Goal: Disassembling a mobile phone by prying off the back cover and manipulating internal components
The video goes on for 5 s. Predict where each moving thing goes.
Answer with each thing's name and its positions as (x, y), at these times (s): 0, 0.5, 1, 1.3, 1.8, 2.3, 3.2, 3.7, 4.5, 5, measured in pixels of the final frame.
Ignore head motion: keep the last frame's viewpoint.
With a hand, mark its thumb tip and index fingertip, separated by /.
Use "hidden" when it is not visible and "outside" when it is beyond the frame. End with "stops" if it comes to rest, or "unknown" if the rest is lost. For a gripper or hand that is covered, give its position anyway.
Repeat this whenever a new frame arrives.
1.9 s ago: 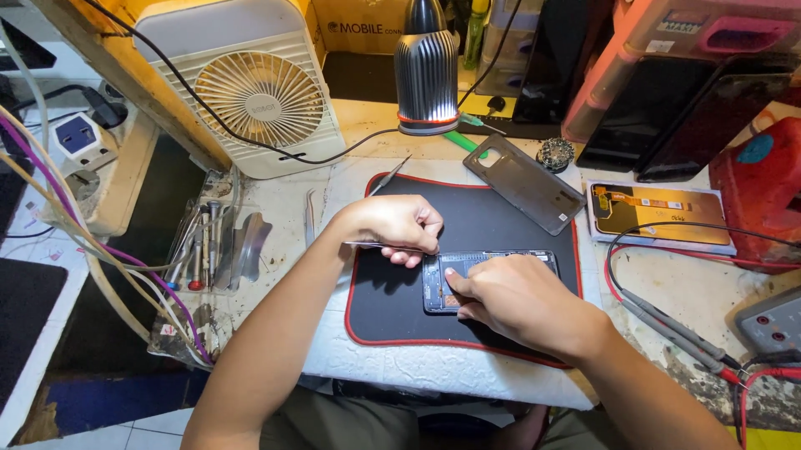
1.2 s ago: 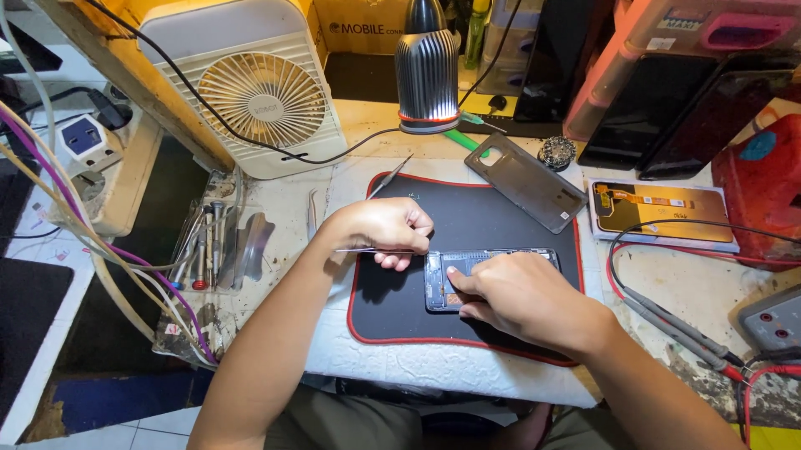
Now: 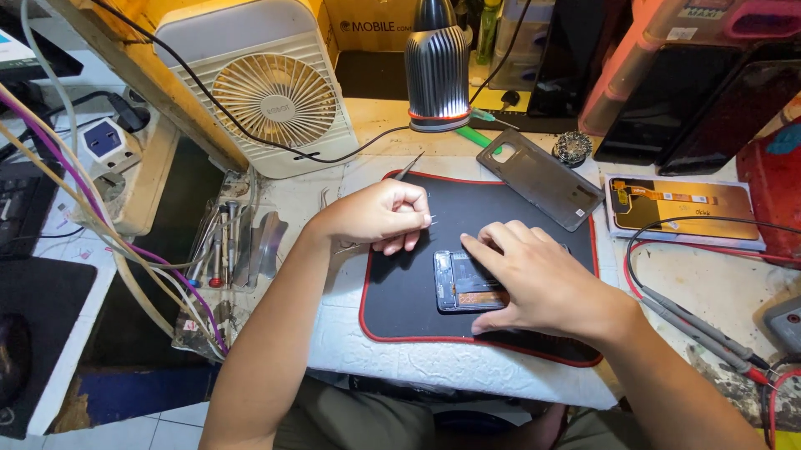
opened smartphone with exposed internals: (498, 279) (506, 288) (506, 287) (506, 287) (462, 265) (483, 254) (494, 262) stops
metal tweezers: (386, 235) (385, 214) (407, 230) (412, 209) (376, 217) (405, 243) (454, 289) (441, 274) (462, 336) (458, 333)
left hand: (427, 221)/(423, 231) (419, 192)/(420, 203) (435, 240)/(432, 237) (438, 220)/(438, 222) (405, 234)/(395, 244) (425, 281)/(414, 286) (469, 326)/(459, 306) (443, 277)/(461, 264) (466, 331)/(463, 353) (470, 332)/(467, 343)
right hand: (471, 331)/(470, 254) (475, 326)/(476, 265) (474, 320)/(474, 261) (469, 321)/(475, 256) (510, 255)/(509, 213) (526, 216)/(510, 173) (484, 235)/(485, 192) (460, 231)/(471, 196) stops

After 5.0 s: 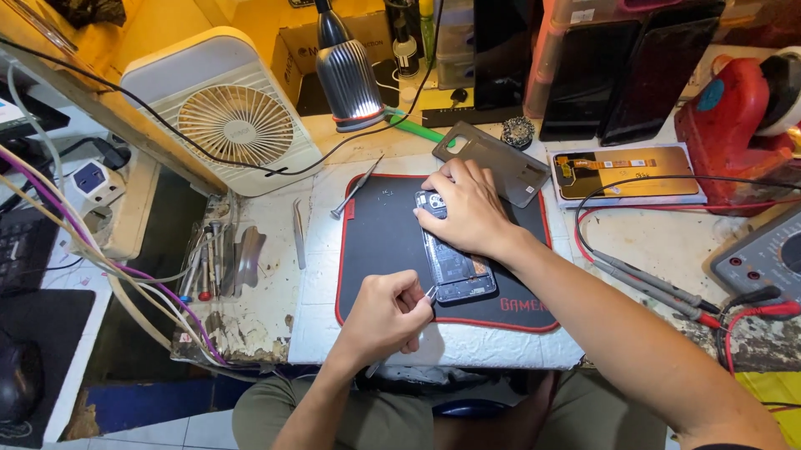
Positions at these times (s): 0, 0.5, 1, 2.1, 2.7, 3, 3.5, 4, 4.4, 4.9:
metal tweezers: (417, 309) (418, 306) (417, 306) (416, 302) (414, 307) (414, 306) (412, 310) (414, 290) (422, 308) (420, 304)
left hand: (428, 307)/(425, 317) (428, 305)/(427, 316) (428, 303)/(429, 315) (428, 290)/(430, 303) (428, 284)/(430, 297) (427, 282)/(431, 295) (427, 272)/(430, 286) (423, 280)/(431, 282) (425, 305)/(420, 322) (428, 300)/(430, 311)

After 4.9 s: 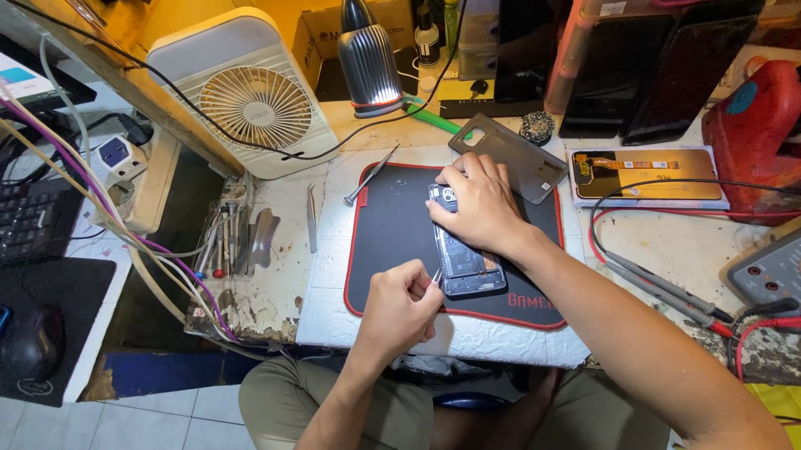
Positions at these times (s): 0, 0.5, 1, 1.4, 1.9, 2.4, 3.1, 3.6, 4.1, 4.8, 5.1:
left hand: (435, 290)/(437, 301) (434, 287)/(436, 299) (435, 277)/(439, 290) (436, 276)/(441, 291) (436, 275)/(444, 288) (439, 277)/(442, 293) (436, 268)/(444, 278) (438, 276)/(443, 290) (435, 269)/(438, 285) (436, 280)/(439, 296) (435, 278)/(438, 294)

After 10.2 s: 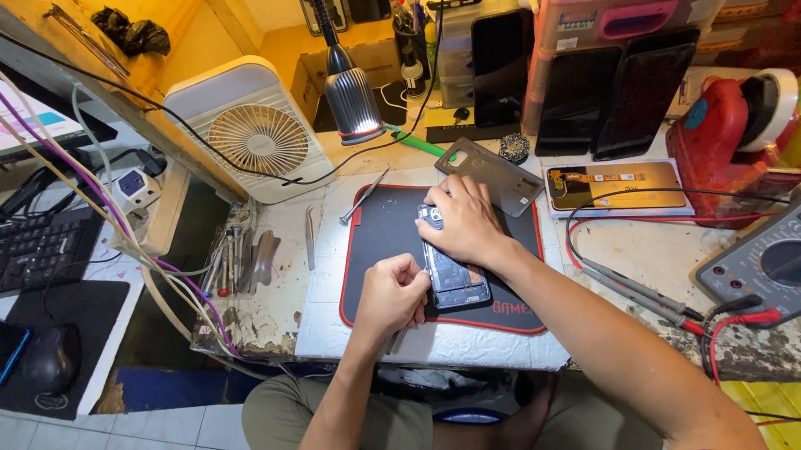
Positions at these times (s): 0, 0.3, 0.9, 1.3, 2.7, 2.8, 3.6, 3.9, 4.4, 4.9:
metal tweezers: (409, 311) (407, 311) (410, 307) (408, 308) (424, 310) (425, 307) (428, 302) stops
left hand: (426, 280)/(428, 295) (421, 281)/(426, 296) (423, 276)/(426, 293) (422, 278)/(426, 293) (432, 306)/(423, 313) (430, 306)/(428, 308) (432, 302)/(431, 310) (437, 304)/(433, 312) (432, 297)/(430, 307) (437, 302)/(433, 312)
right hand: (416, 223)/(430, 205) (416, 223)/(430, 205) (416, 223)/(431, 206) (417, 224)/(430, 206) (435, 232)/(438, 201) (437, 262)/(440, 204) (439, 267)/(438, 204) (439, 270)/(432, 204) stops

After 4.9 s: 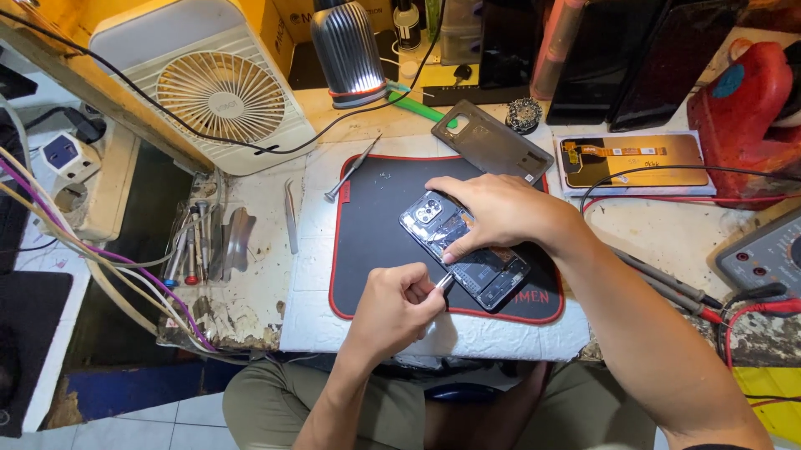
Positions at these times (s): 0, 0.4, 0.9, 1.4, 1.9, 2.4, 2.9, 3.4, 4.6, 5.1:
metal tweezers: (436, 294) (433, 289) (435, 291) (432, 284) (432, 284) (429, 284) (433, 289) (447, 311) (456, 320) (455, 325)
left hand: (439, 293)/(435, 304) (433, 286)/(434, 296) (439, 287)/(436, 300) (432, 281)/(434, 292) (432, 285)/(435, 297) (432, 283)/(434, 294) (434, 285)/(435, 296) (448, 311)/(433, 326) (456, 326)/(436, 347) (454, 332)/(437, 351)
right hand: (442, 263)/(431, 184) (443, 262)/(432, 182) (444, 262)/(432, 183) (443, 260)/(433, 183) (446, 254)/(434, 183) (445, 254)/(433, 183) (444, 257)/(434, 183) (446, 257)/(430, 188) (447, 261)/(445, 199) (444, 260)/(445, 195)

